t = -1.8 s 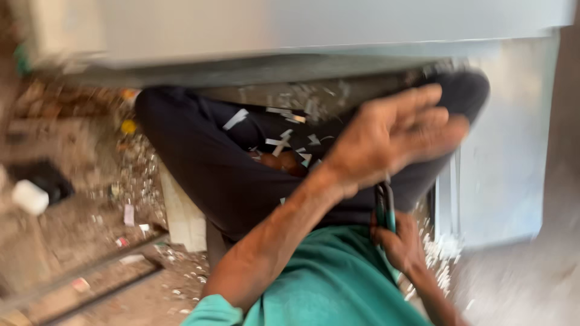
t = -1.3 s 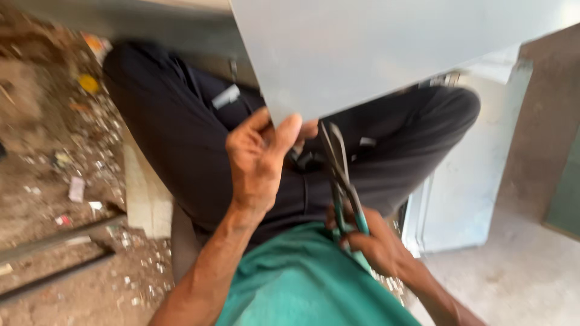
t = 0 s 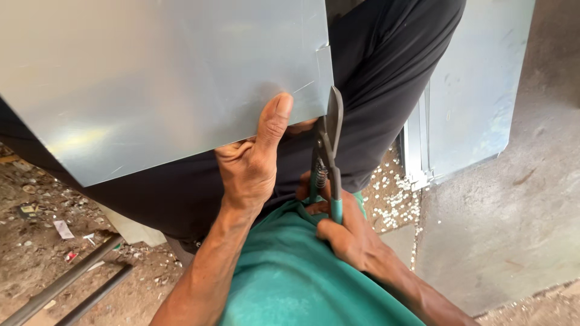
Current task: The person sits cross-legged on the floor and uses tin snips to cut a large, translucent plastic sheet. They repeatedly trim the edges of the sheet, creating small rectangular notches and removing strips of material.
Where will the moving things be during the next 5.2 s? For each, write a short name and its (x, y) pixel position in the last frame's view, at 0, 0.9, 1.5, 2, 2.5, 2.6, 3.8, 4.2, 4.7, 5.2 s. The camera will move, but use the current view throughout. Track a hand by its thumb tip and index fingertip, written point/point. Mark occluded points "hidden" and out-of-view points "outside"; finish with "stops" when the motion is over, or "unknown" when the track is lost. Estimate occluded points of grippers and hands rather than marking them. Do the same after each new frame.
tin snips with teal handles: (328, 158) (326, 143) (342, 156) (278, 150) (287, 177) (279, 168) (361, 168) (367, 169) (363, 174) (339, 195)
plain grey sheet: (172, 72) (143, 78) (105, 121) (96, 116) (103, 108) (120, 111) (218, 42) (269, 40) (268, 46) (313, 70)
left hand: (285, 110)/(288, 98) (270, 129)/(274, 120) (172, 180)/(155, 167) (134, 194)/(93, 149) (154, 185)/(121, 144) (161, 179)/(129, 138) (301, 131)/(312, 121) (363, 133)/(374, 128) (359, 128)/(363, 118) (208, 165)/(200, 146)
right hand: (325, 229)/(305, 179) (315, 200)/(305, 193) (366, 217)/(334, 180) (324, 204)/(298, 180) (317, 243)/(283, 193) (310, 239)/(279, 199) (361, 235)/(341, 191) (357, 224)/(347, 207) (358, 227)/(348, 209) (365, 259)/(338, 222)

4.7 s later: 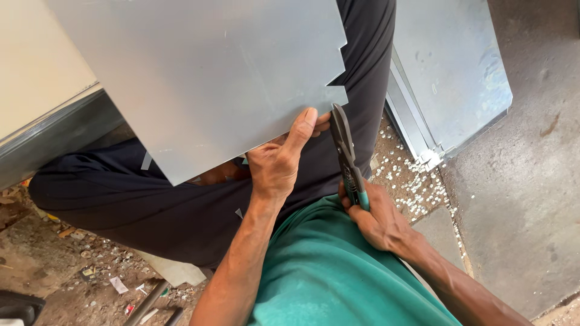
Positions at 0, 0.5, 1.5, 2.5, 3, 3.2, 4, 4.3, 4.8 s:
tin snips with teal handles: (348, 160) (327, 185) (327, 170) (341, 154) (335, 140) (326, 137) (273, 185) (256, 163) (284, 141)
plain grey sheet: (208, 72) (245, 79) outside hidden hidden hidden hidden hidden hidden
grey sheet with purple and brown sheen: (36, 68) (36, 68) (36, 68) (36, 68) (36, 68) outside outside outside (182, 11)
left hand: (309, 116)/(313, 107) (187, 181)/(177, 167) (92, 146)/(158, 201) unknown
right hand: (357, 212)/(344, 197) (365, 239)/(336, 211) (339, 202)/(332, 193) (352, 196)/(342, 188) (352, 175)/(341, 169) (346, 180)/(334, 173) (319, 228)/(287, 202) (303, 196)/(280, 169) (332, 139)/(333, 143)

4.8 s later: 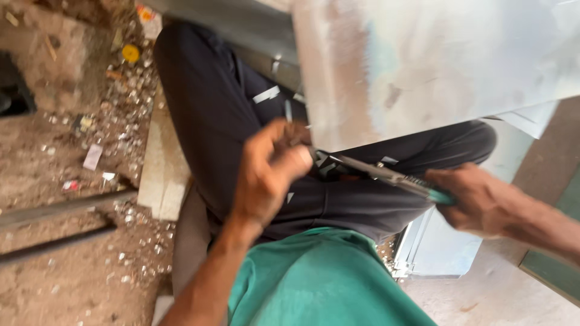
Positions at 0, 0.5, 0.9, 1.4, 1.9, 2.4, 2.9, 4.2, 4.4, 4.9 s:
tin snips with teal handles: (394, 178) (398, 215) (385, 196) (390, 183) (407, 205) (402, 198) (400, 192) (365, 197) (399, 214) (407, 202)
grey sheet with purple and brown sheen: (426, 63) (396, 79) (415, 97) (412, 106) (317, 74) (345, 73) (327, 82) (362, 96) (344, 92) (367, 66)
left hand: (309, 133)/(300, 140) (408, 121)/(412, 118) (358, 143)/(361, 134) (352, 89)/(336, 116) (416, 133)/(419, 134) (443, 136)/(441, 134) (439, 137)/(437, 136) (332, 149)/(322, 136) (335, 156)/(335, 151) (450, 158)/(448, 149)
right hand: (441, 201)/(436, 204) (401, 257)/(396, 258) (399, 255)/(379, 228) (412, 221)/(402, 216) (390, 256)/(378, 227) (394, 250)/(382, 226) (386, 244)/(378, 235) (389, 247)/(381, 238) (401, 260)/(389, 253) (388, 244)/(381, 210)

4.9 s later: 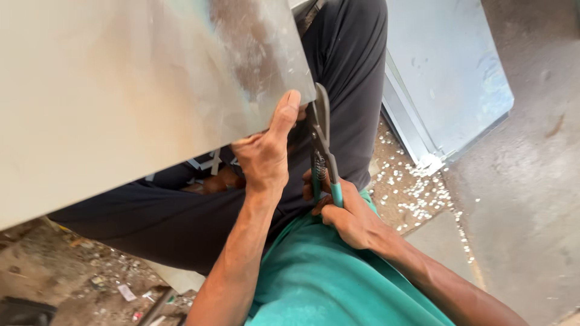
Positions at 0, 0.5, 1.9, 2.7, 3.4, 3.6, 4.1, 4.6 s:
tin snips with teal handles: (322, 149) (325, 146) (322, 163) (277, 164) (303, 154) (298, 158) (299, 150) (308, 160)
grey sheet with purple and brown sheen: (145, 86) (137, 77) (135, 69) (151, 102) (136, 142) (139, 139) (143, 141) (106, 166)
left hand: (291, 99)/(283, 91) (278, 109)/(275, 104) (173, 155)/(182, 141) (104, 163)/(131, 173) (223, 132)/(228, 119) (229, 134)/(229, 123) (236, 139)/(234, 130) (169, 185)/(171, 181)
right hand: (326, 211)/(305, 177) (346, 188)/(342, 180) (352, 210)/(328, 193) (307, 208)/(308, 207) (317, 217)/(291, 182) (314, 215)/(287, 175) (308, 202)/(299, 196) (346, 185)/(341, 177)

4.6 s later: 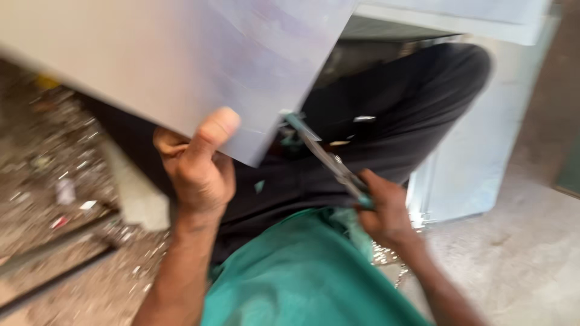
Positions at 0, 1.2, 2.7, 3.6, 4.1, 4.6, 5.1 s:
tin snips with teal handles: (331, 163) (348, 199) (273, 141) (290, 150) (338, 167) (374, 152) (371, 157)
grey sheet with purple and brown sheen: (190, 59) (114, 29) (143, 37) (171, 22) outside outside (367, 10)
left hand: (248, 119)/(249, 116) (303, 171)/(314, 178) (156, 147)/(137, 114) (223, 121)/(213, 98) (237, 125)/(218, 84) (317, 98)/(327, 93) (379, 108)/(390, 107)
right hand: (358, 202)/(355, 193) (331, 176)/(322, 174) (320, 196)/(286, 166) (308, 205)/(298, 191) (345, 217)/(336, 213) (361, 211)/(347, 183) (357, 211)/(347, 193)

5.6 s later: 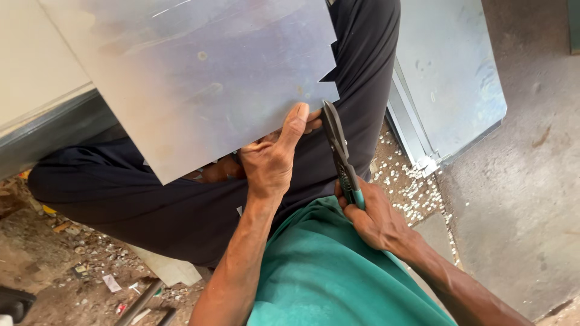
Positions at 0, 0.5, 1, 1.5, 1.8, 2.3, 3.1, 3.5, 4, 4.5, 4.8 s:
tin snips with teal handles: (342, 156) (311, 196) (298, 183) (292, 187) (292, 187) (292, 187) (286, 171) (223, 204) (232, 198) (295, 164) (302, 155)
grey sheet with purple and brown sheen: (199, 72) (234, 89) (224, 67) (527, 45) (536, 22) (445, 61) stops
grey sheet with rusty brown band: (36, 63) (36, 63) (36, 63) (36, 63) (36, 63) outside outside (252, 34) (252, 45) (157, 122) (155, 124)
left hand: (302, 112)/(303, 101) (199, 177)/(191, 161) (208, 179)/(199, 154) (531, 196)/(506, 150) (453, 191)/(449, 136) outside (136, 180)/(140, 160) (152, 180)/(147, 164) (53, 139)/(128, 172) (250, 131)/(248, 116) (257, 130)/(252, 116)
right hand: (352, 211)/(342, 199) (352, 239)/(327, 215) (342, 212)/(339, 213) (480, 128)/(523, 106) (554, 115)/(565, 102) (471, 129)/(453, 104) (342, 210)/(324, 199) (303, 249)/(281, 220) (309, 229)/(303, 221) (327, 236)/(296, 195) (331, 222)/(307, 190)

